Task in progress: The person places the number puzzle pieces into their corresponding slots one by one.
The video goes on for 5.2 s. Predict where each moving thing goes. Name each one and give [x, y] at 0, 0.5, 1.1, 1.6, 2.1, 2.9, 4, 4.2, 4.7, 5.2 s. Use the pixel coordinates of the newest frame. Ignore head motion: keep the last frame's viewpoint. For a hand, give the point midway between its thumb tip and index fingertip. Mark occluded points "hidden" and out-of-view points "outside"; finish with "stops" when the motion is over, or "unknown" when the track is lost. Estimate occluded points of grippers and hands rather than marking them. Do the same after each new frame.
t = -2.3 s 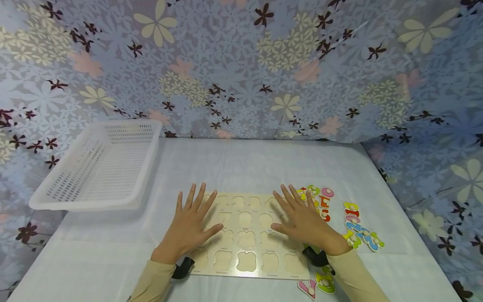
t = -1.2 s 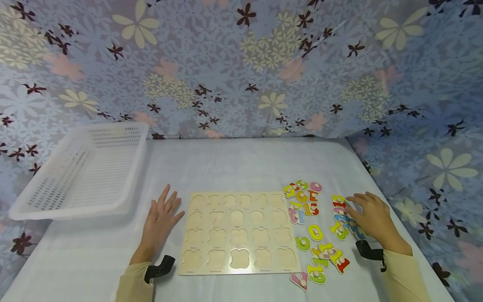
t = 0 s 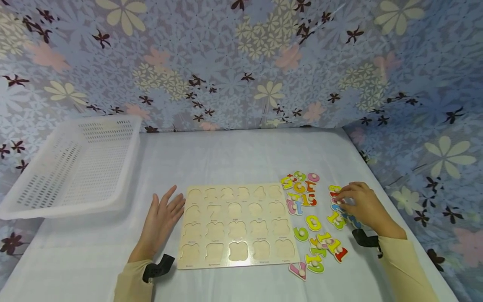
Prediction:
blue and pink number 20 piece: [337, 204] [333, 203] [334, 205] [313, 184] [285, 247] stops
red and yellow number 18 piece: [335, 191] [335, 191] [335, 191] [335, 191] [335, 191] [335, 191] [335, 189] [334, 194] [336, 195] [301, 185]
right hand: [341, 203] [337, 202] [339, 204] [316, 188] [289, 246] [288, 248] [340, 192] [339, 192] [341, 196] [309, 190]

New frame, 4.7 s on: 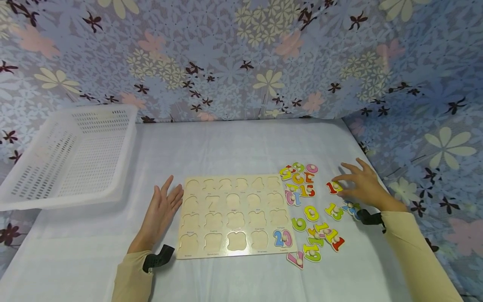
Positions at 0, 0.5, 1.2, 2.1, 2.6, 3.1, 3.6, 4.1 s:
red and yellow number 18 piece: [334, 187] [300, 177] [236, 240] stops
yellow and green number 13 piece: [334, 211] [334, 211] [334, 211] [334, 211] [334, 211] [334, 211] [334, 210] [289, 201]
right hand: [339, 187] [308, 182] [246, 243] [251, 238] [313, 208] [343, 211] [339, 212] [297, 202]

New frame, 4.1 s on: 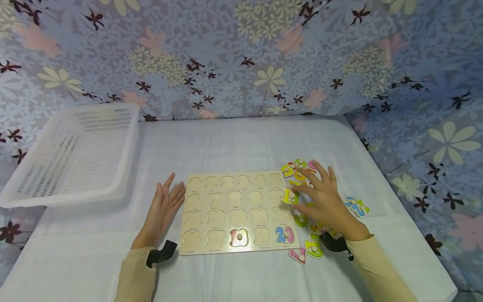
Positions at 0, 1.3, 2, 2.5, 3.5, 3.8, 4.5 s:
yellow and green number 13 piece: [291, 197] [236, 216] stops
pink number 0 piece: [312, 164] [312, 164] [312, 164] [315, 166] [320, 170] [322, 171] [236, 178]
right hand: [299, 199] [245, 218] [244, 216] [295, 176] [324, 166] [326, 170] [242, 178]

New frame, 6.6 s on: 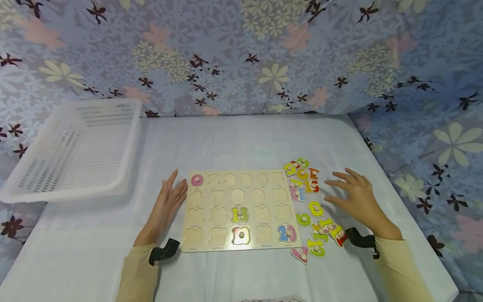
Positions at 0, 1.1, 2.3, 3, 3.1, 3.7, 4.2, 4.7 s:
yellow number 8 piece: [315, 209] [297, 197] [237, 195] stops
green and blue number 12 piece: [362, 208] [362, 208] [362, 208] [362, 208] [362, 208] [364, 204] [353, 199] [351, 201]
right hand: [327, 192] [300, 199] [242, 197] [271, 185] [297, 183] [365, 204] [355, 200] [353, 201]

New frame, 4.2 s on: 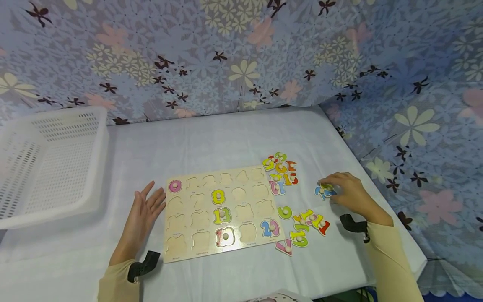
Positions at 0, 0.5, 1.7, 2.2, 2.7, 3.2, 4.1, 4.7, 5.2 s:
green and blue number 12 piece: [328, 188] [326, 190] [248, 187] [231, 206] [198, 217] stops
right hand: [330, 189] [329, 190] [252, 188] [235, 205] [204, 215] [202, 217] [298, 182] [322, 195] [322, 195]

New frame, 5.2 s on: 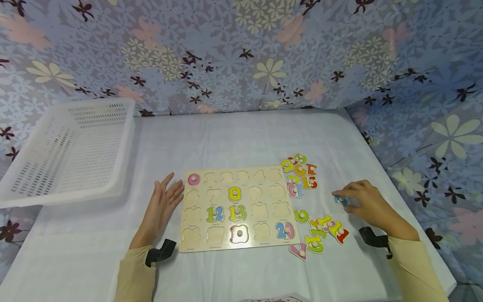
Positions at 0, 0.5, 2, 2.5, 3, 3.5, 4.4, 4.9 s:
blue number 2 piece: [341, 200] [336, 187] [225, 176] stops
green number 3 piece: [300, 159] [300, 159] [300, 159] [300, 159] [300, 158] [300, 158] [292, 155] [249, 175]
right hand: [343, 201] [338, 188] [230, 177] [231, 177] [287, 163] [304, 160] [295, 157] [254, 176]

